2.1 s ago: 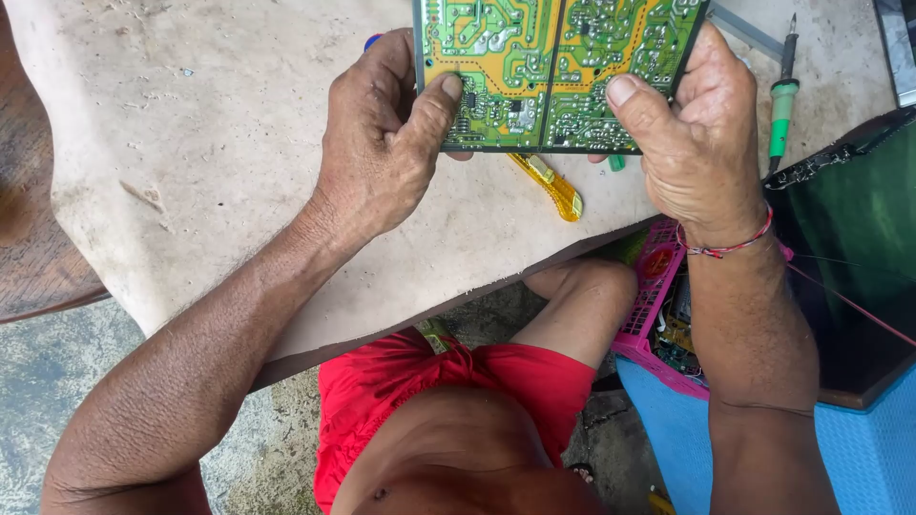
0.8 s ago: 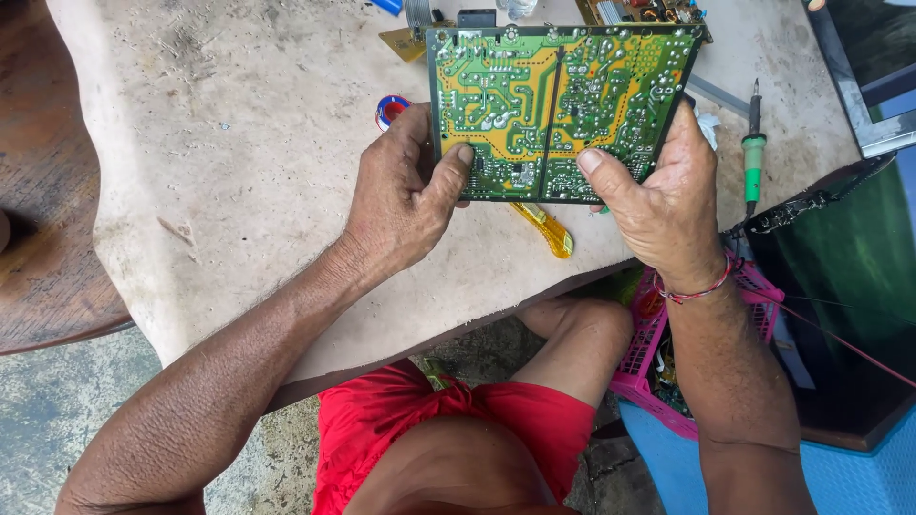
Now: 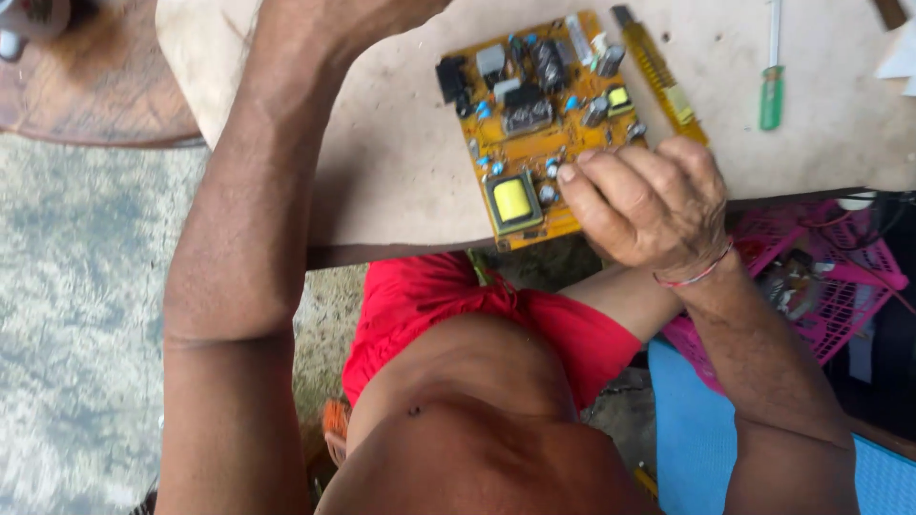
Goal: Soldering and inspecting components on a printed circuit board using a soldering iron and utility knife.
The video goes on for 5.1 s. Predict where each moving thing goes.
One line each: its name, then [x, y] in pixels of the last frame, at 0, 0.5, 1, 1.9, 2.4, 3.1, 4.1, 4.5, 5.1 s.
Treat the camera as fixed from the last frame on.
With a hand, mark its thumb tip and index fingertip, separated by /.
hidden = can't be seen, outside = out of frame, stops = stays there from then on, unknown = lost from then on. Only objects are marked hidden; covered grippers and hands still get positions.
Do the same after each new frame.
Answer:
green and orange circuit board: [544, 126] [558, 135] [572, 153] [572, 153] [555, 138] [561, 41] [411, 51] [421, 94] [459, 91]
right hand: [568, 169]/[565, 167] [613, 197]/[572, 172] [689, 228]/[689, 216] [638, 212]/[636, 201] [659, 204]/[655, 195] [753, 172]/[743, 166] unknown

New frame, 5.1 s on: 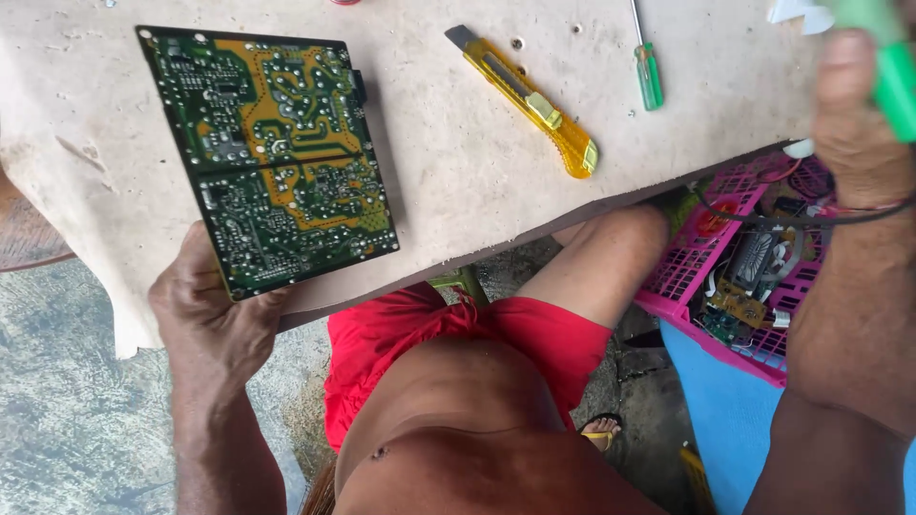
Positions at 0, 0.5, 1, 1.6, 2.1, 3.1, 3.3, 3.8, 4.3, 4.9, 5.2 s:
green and orange circuit board: [275, 160] [274, 161] [271, 162] [262, 170] [384, 88] [430, 51] [436, 54] [425, 57] [364, 117] [271, 172] [279, 169]
green-handled soldering iron: [876, 36] outside [613, 85] [572, 176] [527, 53] [610, 15] [622, 7] [608, 9] [495, 119] [520, 277] [497, 236]
left hand: [283, 271]/[270, 238] [284, 279]/[286, 257] [259, 284]/[281, 249] [281, 258]/[285, 212] [428, 147]/[409, 124] [494, 124]/[478, 90] [492, 123]/[480, 87] [479, 133]/[465, 99] [417, 188]/[400, 154] [278, 275]/[289, 220] [281, 269]/[274, 199]
right hand: [811, 50]/[822, 36] [650, 7]/outside unknown

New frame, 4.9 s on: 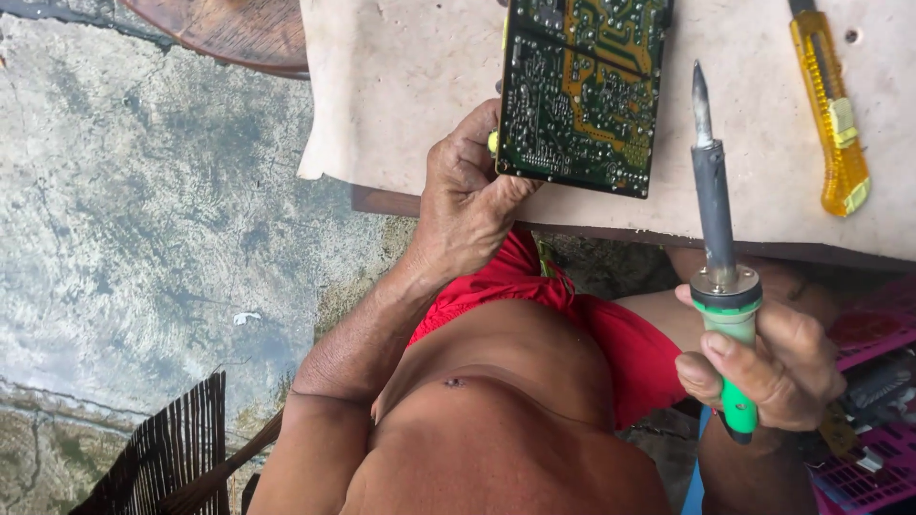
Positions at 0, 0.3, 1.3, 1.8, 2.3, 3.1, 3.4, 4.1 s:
green and orange circuit board: [584, 64] [586, 65] [705, 41] [703, 27] [694, 18] [675, 42] [678, 46] [681, 53]
green-handled soldering iron: [726, 289] [741, 237] outside outside outside outside outside outside
left hand: [540, 169]/[555, 122] [539, 165]/[551, 94] [642, 46]/[626, 80] [575, 68]/[526, 20] [654, 38]/outside [630, 61]/outside [616, 67]/outside [618, 67]/outside
right hand: [686, 349]/[713, 341] [664, 281]/[716, 285] [886, 75]/outside [878, 73]/outside [879, 70]/outside [833, 114]/outside [832, 115]/outside [839, 101]/outside

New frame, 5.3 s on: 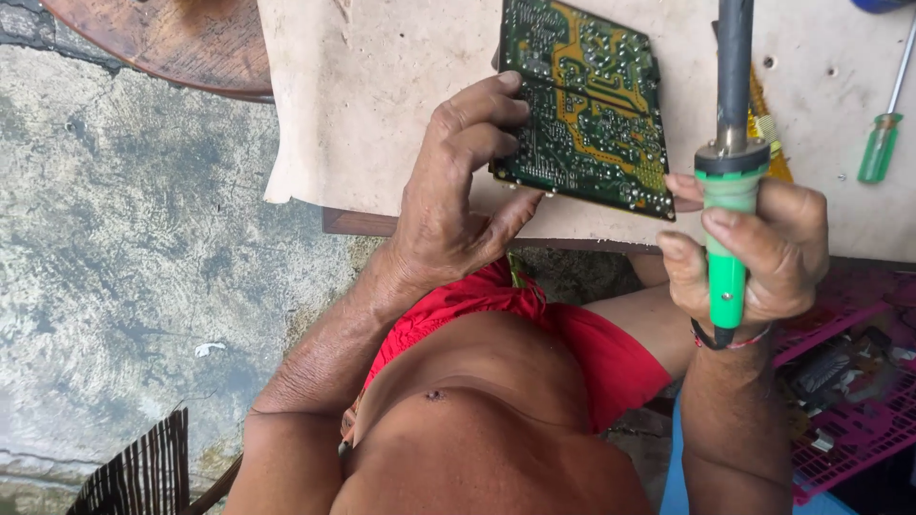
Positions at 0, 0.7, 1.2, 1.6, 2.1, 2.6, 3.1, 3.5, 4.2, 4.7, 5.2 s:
green and orange circuit board: [584, 103] [559, 119] [547, 99] [549, 98] [548, 103] [549, 105] [550, 105] [552, 105] [552, 101] [543, 96] [545, 95]
green-handled soldering iron: [731, 164] [644, 314] [657, 310] [605, 301] [593, 306] [586, 309] [582, 310] [584, 312] [587, 312] [590, 309] [586, 303]
left hand: [536, 187]/[513, 144] [492, 175]/[486, 160] [484, 165]/[464, 119] [467, 160]/[465, 116] [481, 169]/[470, 124] [480, 172]/[471, 127] [483, 175]/[472, 129] [485, 176]/[475, 130] [490, 176]/[475, 129] [482, 179]/[468, 129] [465, 195]/[468, 134]
right hand: [674, 229]/[717, 212] [644, 366]/[664, 343] [651, 367]/[689, 344] [599, 349]/[621, 327] [589, 354]/[605, 332] [583, 354]/[596, 337] [579, 353]/[582, 340] [580, 358]/[585, 341] [586, 357]/[591, 344] [589, 354]/[597, 338] [587, 344]/[595, 330]

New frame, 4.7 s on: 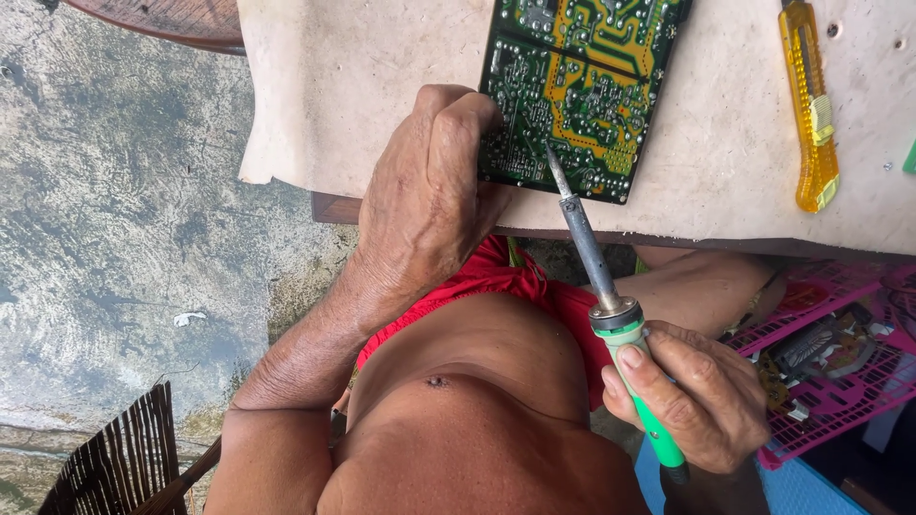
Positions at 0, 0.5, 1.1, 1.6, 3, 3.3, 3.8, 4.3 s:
green-handled soldering iron: [617, 318] [612, 311] [615, 306] [618, 302] [634, 311] [623, 305] stops
left hand: [499, 166]/[489, 108] [477, 184]/[487, 113] [477, 188]/[485, 115] [479, 187]/[486, 114] [476, 188]/[486, 119] [478, 194]/[488, 127] stops
right hand: [613, 366]/[624, 352] [610, 356]/[623, 343] [613, 352]/[624, 337] [618, 352]/[632, 334] [638, 361]/[656, 341] [627, 357]/[643, 337] [619, 353]/[629, 337] [622, 357]/[637, 338]

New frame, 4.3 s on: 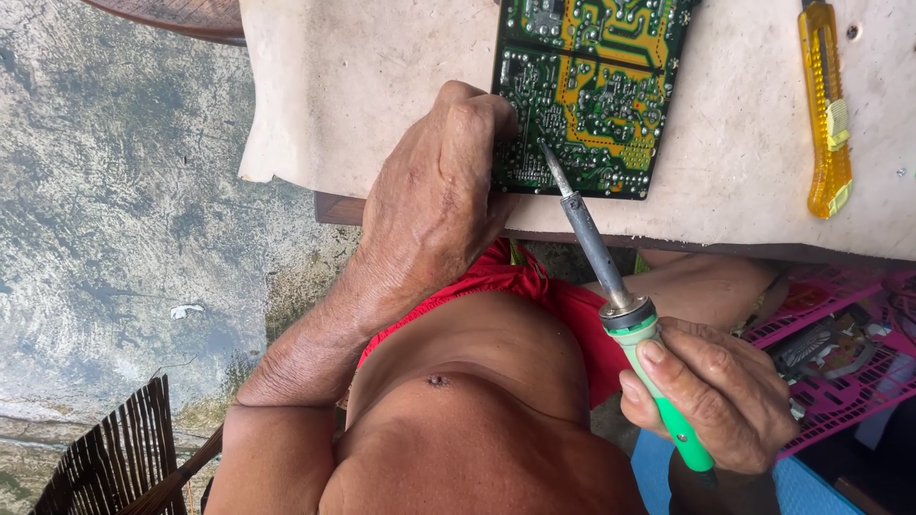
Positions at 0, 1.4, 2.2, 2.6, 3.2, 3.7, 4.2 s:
green-handled soldering iron: [630, 318] [629, 315] [631, 311] [633, 312] [652, 311] [646, 307] [645, 309]
left hand: [482, 196]/[500, 131] [482, 195]/[503, 133] [483, 195]/[499, 135] [482, 195]/[501, 132] [496, 185]/[498, 128] [507, 172]/[499, 125] [508, 176]/[500, 125]
right hand: [631, 367]/[647, 348] [632, 371]/[648, 349] [634, 366]/[653, 343] [640, 366]/[658, 343] [659, 365]/[680, 343] [649, 360]/[669, 338] [649, 361]/[667, 339]

